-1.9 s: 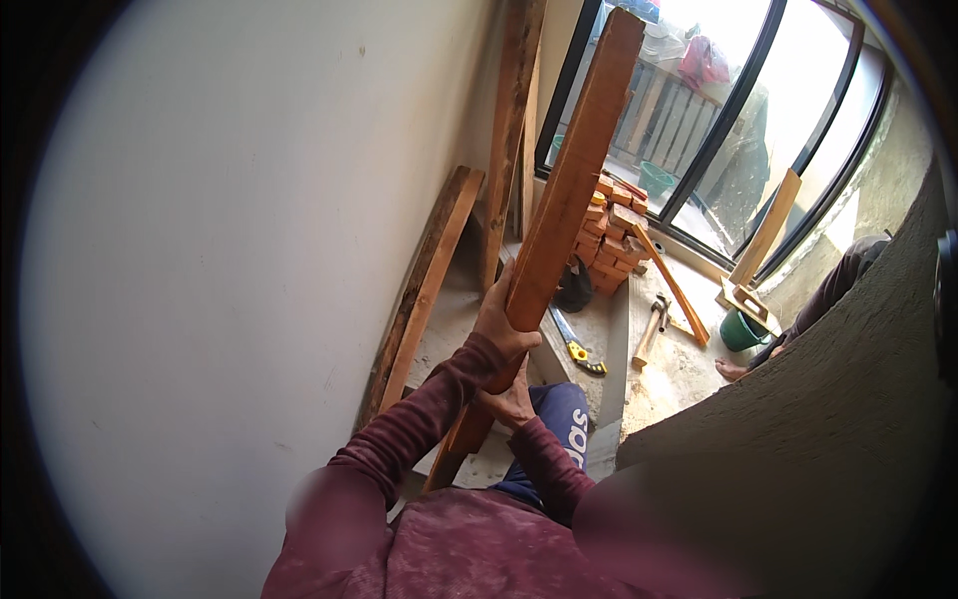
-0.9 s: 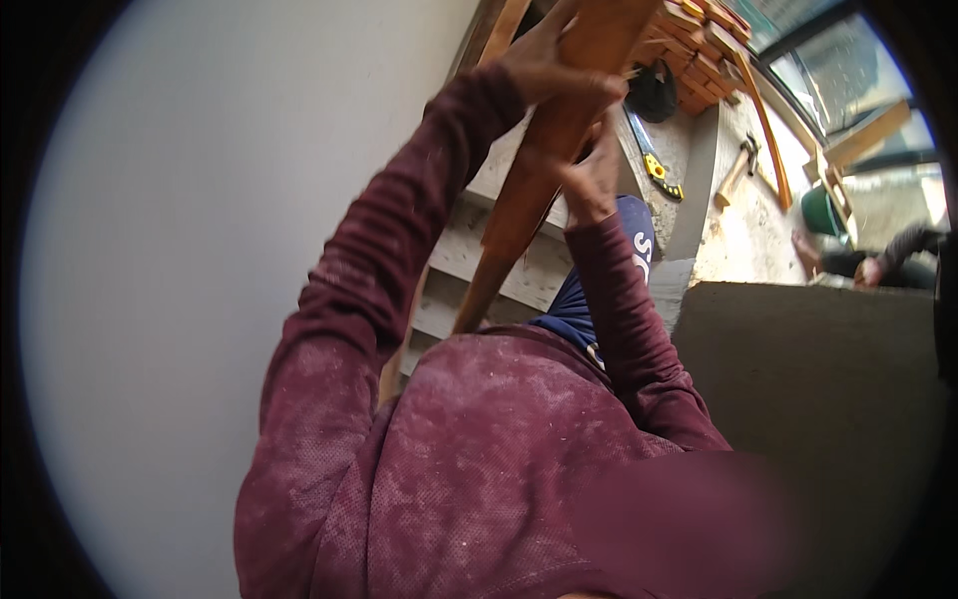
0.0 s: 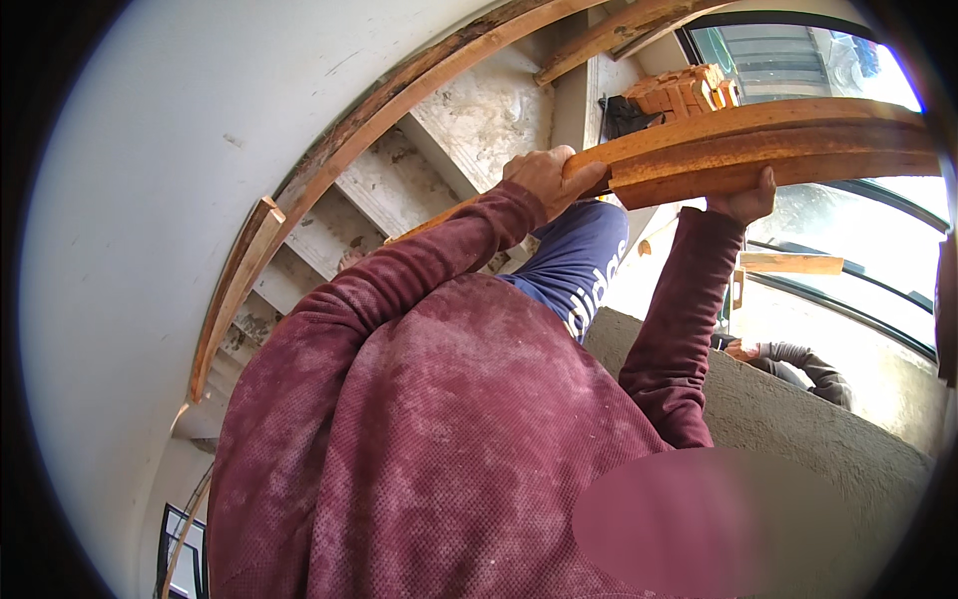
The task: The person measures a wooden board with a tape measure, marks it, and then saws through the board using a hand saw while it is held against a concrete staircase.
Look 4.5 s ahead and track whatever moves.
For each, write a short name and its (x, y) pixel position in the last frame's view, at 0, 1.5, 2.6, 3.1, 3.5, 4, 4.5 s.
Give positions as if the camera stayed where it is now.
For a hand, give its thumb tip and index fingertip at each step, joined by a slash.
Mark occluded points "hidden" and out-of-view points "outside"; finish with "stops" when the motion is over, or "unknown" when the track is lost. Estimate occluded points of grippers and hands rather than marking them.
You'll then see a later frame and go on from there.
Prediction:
long rough wooden board: (629, 145) (528, 25) (516, 5) (487, 59) (516, 76) (587, 111) (610, 192)
short orange wooden board: (778, 168) (594, 202) (542, 126) stops
yellow-handled hand saw: (602, 173) (602, 173) (602, 173) (607, 175) (760, 229) (819, 267) (831, 208)
left hand: (601, 172)/(565, 172) (492, 83)/(489, 107) (503, 69)/(485, 90) (466, 60)/(470, 92) (490, 69)/(481, 93) (540, 125)/(528, 126) (575, 187)/(554, 200)
right hand: (764, 169)/(761, 136) (559, 273)/(586, 244) (581, 209)/(598, 196) (595, 215)/(608, 217) (727, 309)/(725, 282) (767, 347)/(756, 301) (755, 199)/(779, 219)

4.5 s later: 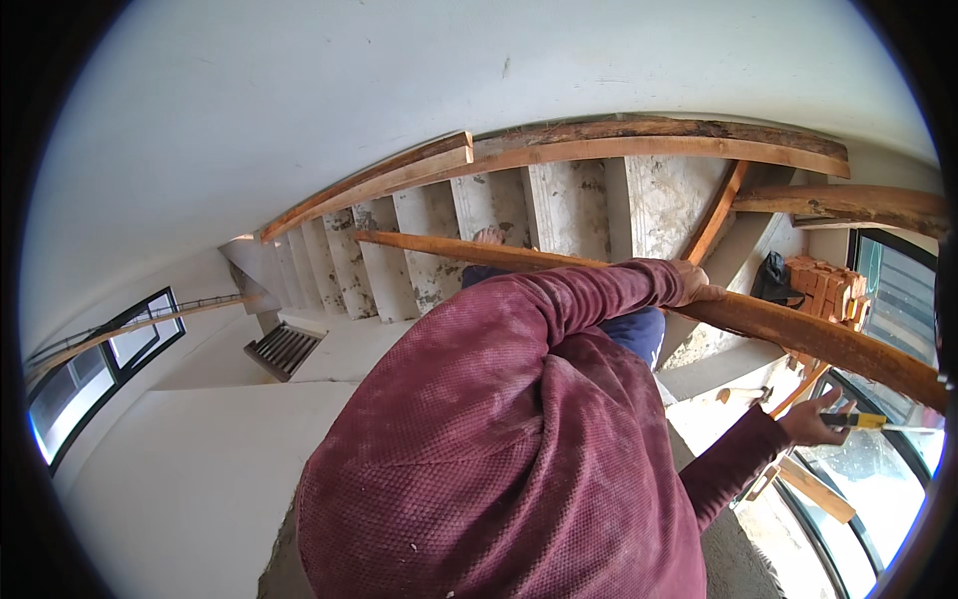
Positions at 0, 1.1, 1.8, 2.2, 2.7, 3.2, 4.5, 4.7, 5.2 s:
long rough wooden board: (741, 314) (837, 245) (825, 234) (838, 242) (830, 236) (816, 234) (840, 243) (834, 246) (825, 242)
yellow-handled hand saw: (886, 425) hidden (835, 300) (860, 314) (865, 287) (865, 292) (863, 266) (861, 271) (871, 323)
left hand: (721, 293)/(697, 295) (801, 223)/(773, 221) (810, 214)/(793, 235) (838, 224)/(811, 232) (831, 228)/(807, 228) (818, 222)/(804, 225) (834, 269)/(830, 243) (820, 262)/(819, 249) (813, 256)/(808, 247)

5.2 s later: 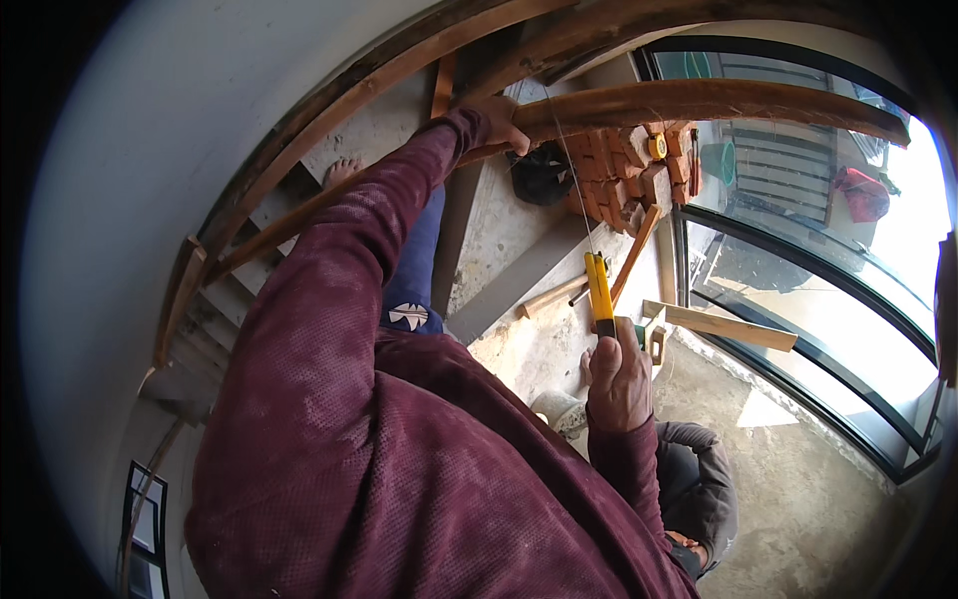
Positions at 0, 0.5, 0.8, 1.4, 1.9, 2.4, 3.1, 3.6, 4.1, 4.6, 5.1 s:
yellow-handled hand saw: (588, 240) (582, 216) (578, 220) (576, 139) (574, 142) (570, 222) (559, 114) (568, 165) (582, 211) (580, 151) (574, 152)
left hand: (521, 150)/(521, 137) (518, 143)/(519, 131) (507, 146)/(510, 135) (528, 143)/(526, 133) (526, 142)/(527, 132) (512, 145)/(513, 134) (523, 141)/(529, 131) (523, 137)/(524, 129) (505, 134)/(505, 119) (537, 160)/(532, 145) (521, 135)/(515, 124)
right hand: (606, 327)/(599, 323) (585, 293)/(593, 286) (585, 298)/(593, 288) (576, 226)/(589, 232) (574, 213)/(586, 220) (566, 298)/(583, 277) (578, 193)/(582, 202) (571, 254)/(582, 254) (598, 303)/(596, 280) (578, 218)/(586, 221) (575, 233)/(580, 230)

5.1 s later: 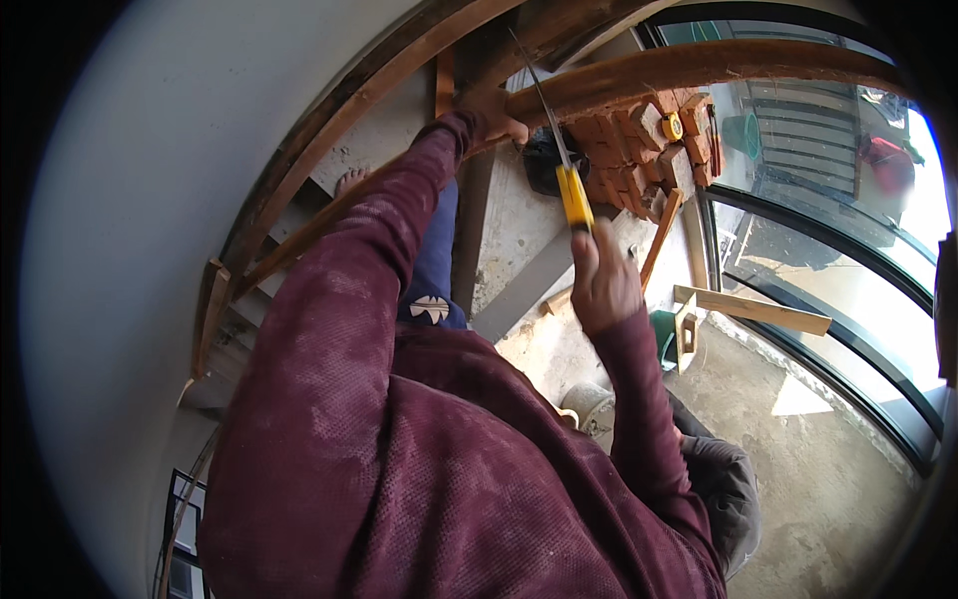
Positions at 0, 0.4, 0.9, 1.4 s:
yellow-handled hand saw: (563, 154) (565, 187) (583, 242) (561, 153)
right hand: (570, 245)/(579, 238) (578, 280)/(582, 276) (593, 349)/(599, 335) (582, 232)/(583, 238)

